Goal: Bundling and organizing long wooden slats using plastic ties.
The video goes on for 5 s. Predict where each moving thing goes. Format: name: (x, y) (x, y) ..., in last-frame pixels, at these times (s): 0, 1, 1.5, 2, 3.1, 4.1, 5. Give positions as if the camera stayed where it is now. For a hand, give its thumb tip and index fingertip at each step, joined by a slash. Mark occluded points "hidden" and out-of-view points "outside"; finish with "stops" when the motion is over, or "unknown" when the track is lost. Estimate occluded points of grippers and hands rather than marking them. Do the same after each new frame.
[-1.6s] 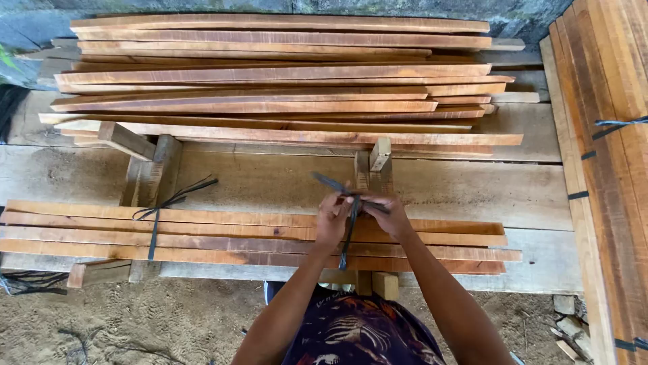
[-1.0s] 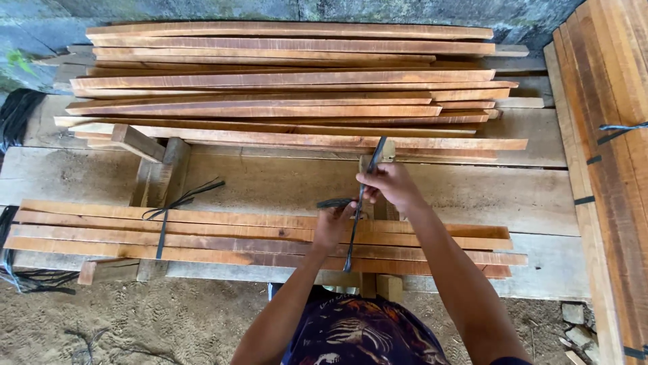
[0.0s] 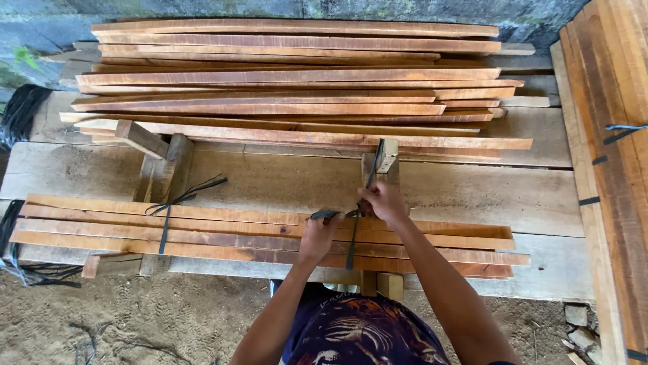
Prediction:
left hand: (342, 210)/(339, 218) (350, 208)/(346, 219) (354, 213)/(353, 215) (349, 215)/(346, 212) (344, 214)/(337, 210) (352, 205)/(348, 214) (345, 206)/(340, 216)
right hand: (359, 190)/(366, 197) (352, 187)/(363, 187) (355, 190)/(362, 195) (359, 184)/(364, 192) (356, 188)/(364, 194) (354, 176)/(360, 179) (364, 188)/(364, 196)

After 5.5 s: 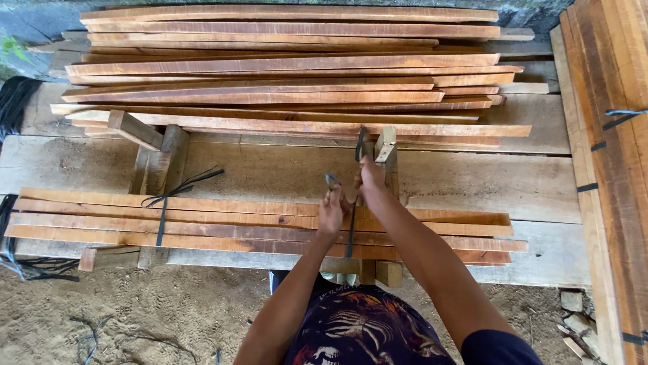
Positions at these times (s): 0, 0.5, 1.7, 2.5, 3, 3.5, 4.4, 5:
black plastic tie: (354, 204) (351, 205) (353, 212) (348, 210) (350, 210) (348, 212) (353, 215) (351, 217)
left hand: (340, 184)/(339, 197) (349, 193)/(350, 207) (348, 200)/(355, 218) (344, 202)/(340, 219) (335, 201)/(343, 212) (347, 212)/(351, 227) (337, 204)/(338, 216) (342, 206)/(351, 222)
right hand: (365, 160)/(367, 167) (340, 162)/(341, 178) (362, 173)/(362, 185) (336, 188)/(342, 193) (338, 169)/(342, 183) (329, 178)/(339, 189) (352, 165)/(353, 182) (337, 190)/(339, 196)

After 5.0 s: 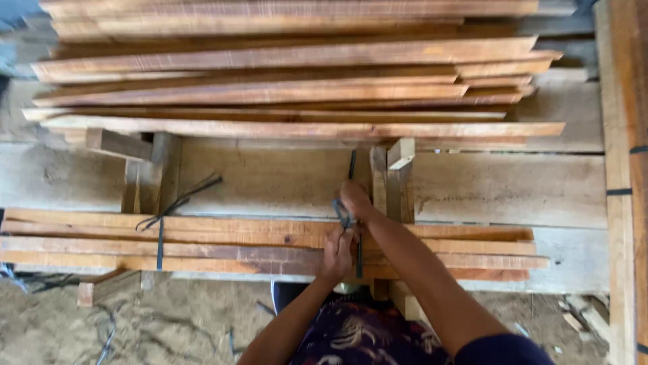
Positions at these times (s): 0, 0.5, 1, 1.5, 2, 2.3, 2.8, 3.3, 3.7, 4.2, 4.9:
left hand: (346, 226)/(357, 243) (343, 215)/(348, 229) (345, 226)/(352, 240) (344, 217)/(352, 233) (345, 209)/(351, 226) (346, 202)/(355, 216) (347, 212)/(358, 212) (352, 215)/(353, 215) (359, 209)/(356, 217) (364, 223)/(359, 221) (357, 221)/(352, 220)
right hand: (338, 192)/(341, 199) (335, 183)/(342, 193) (339, 175)/(348, 195) (330, 194)/(341, 196) (365, 185)/(368, 205) (367, 225)/(382, 243) (365, 237)/(368, 237) (359, 237)/(369, 239) (373, 231)/(369, 241) (380, 232)/(371, 211) (352, 216)/(354, 189)

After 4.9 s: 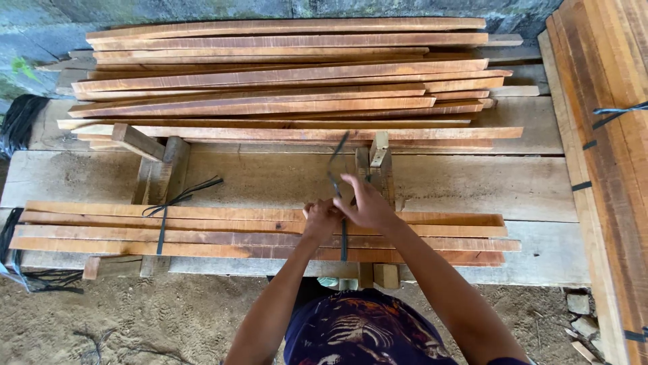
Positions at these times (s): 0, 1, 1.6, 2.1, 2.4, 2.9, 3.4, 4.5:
left hand: (345, 212)/(341, 212) (345, 216)/(335, 209) (346, 210)/(332, 214) (347, 213)/(349, 207) (352, 213)/(348, 208) (347, 214)/(342, 215) (345, 215)/(343, 219) (341, 216)/(338, 229)
right hand: (337, 197)/(339, 174) (348, 214)/(345, 206) (348, 208)/(348, 206) (347, 201)/(359, 211) (348, 201)/(350, 206) (354, 209)/(351, 207) (350, 200)/(352, 202) (349, 189)/(358, 200)

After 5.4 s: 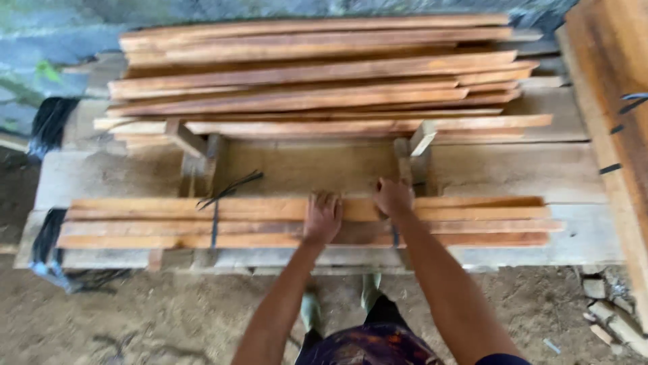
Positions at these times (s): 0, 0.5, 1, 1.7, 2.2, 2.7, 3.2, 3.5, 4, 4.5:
bundle of wooden slats: (307, 223) (292, 232) (283, 233) (284, 212) (288, 186) (289, 183) (290, 182) (277, 184) (279, 183) (289, 188)
black plastic tie: (394, 229) (391, 192) (383, 202) (394, 182) (369, 208) (368, 203) (395, 182) (386, 181) (389, 180) (368, 211)
left hand: (340, 201)/(340, 201) (258, 220)/(250, 199) (236, 233)/(251, 213) (234, 215)/(256, 193) (239, 195)/(243, 167) (238, 192)/(240, 169) (268, 187)/(267, 159) (260, 182)/(260, 166) (262, 190)/(263, 164) (214, 197)/(210, 170)
right hand: (377, 193)/(380, 181) (345, 222)/(359, 196) (371, 240)/(355, 210) (377, 211)/(365, 193) (367, 196)/(367, 166) (370, 190)/(368, 166) (328, 182)/(321, 164) (321, 186)/(316, 169) (320, 183)/(317, 168) (372, 194)/(369, 168)

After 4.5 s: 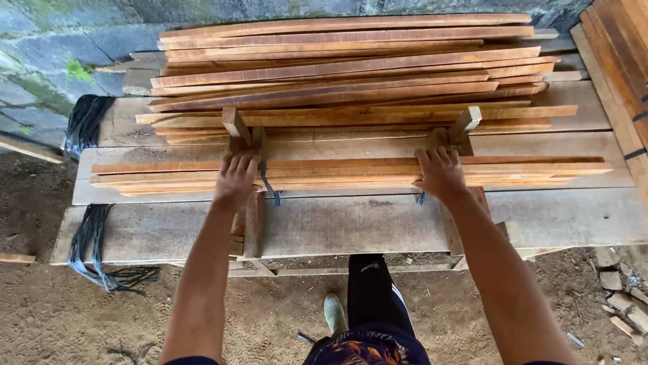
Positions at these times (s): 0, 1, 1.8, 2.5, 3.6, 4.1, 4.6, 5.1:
bundle of wooden slats: (349, 173) (353, 173) (356, 170) (343, 173) (360, 163) (354, 159) (345, 163) (347, 165)
black plastic tie: (421, 198) (420, 199) (422, 197) (424, 196) (434, 186) (436, 173) (439, 159) (444, 154)
left hand: (255, 190)/(256, 160) (286, 187)/(275, 152) (341, 183)/(340, 157) (427, 184)/(432, 159) (459, 171)/(446, 150) (443, 169)/(443, 140) (330, 173)/(329, 145) (301, 156)/(300, 150)
right hand: (419, 183)/(420, 156) (416, 183)/(418, 158) (414, 173)/(414, 152) (484, 179)/(480, 158) (491, 162)/(505, 150) (486, 161)/(505, 143) (449, 173)/(464, 147) (365, 176)/(372, 150)

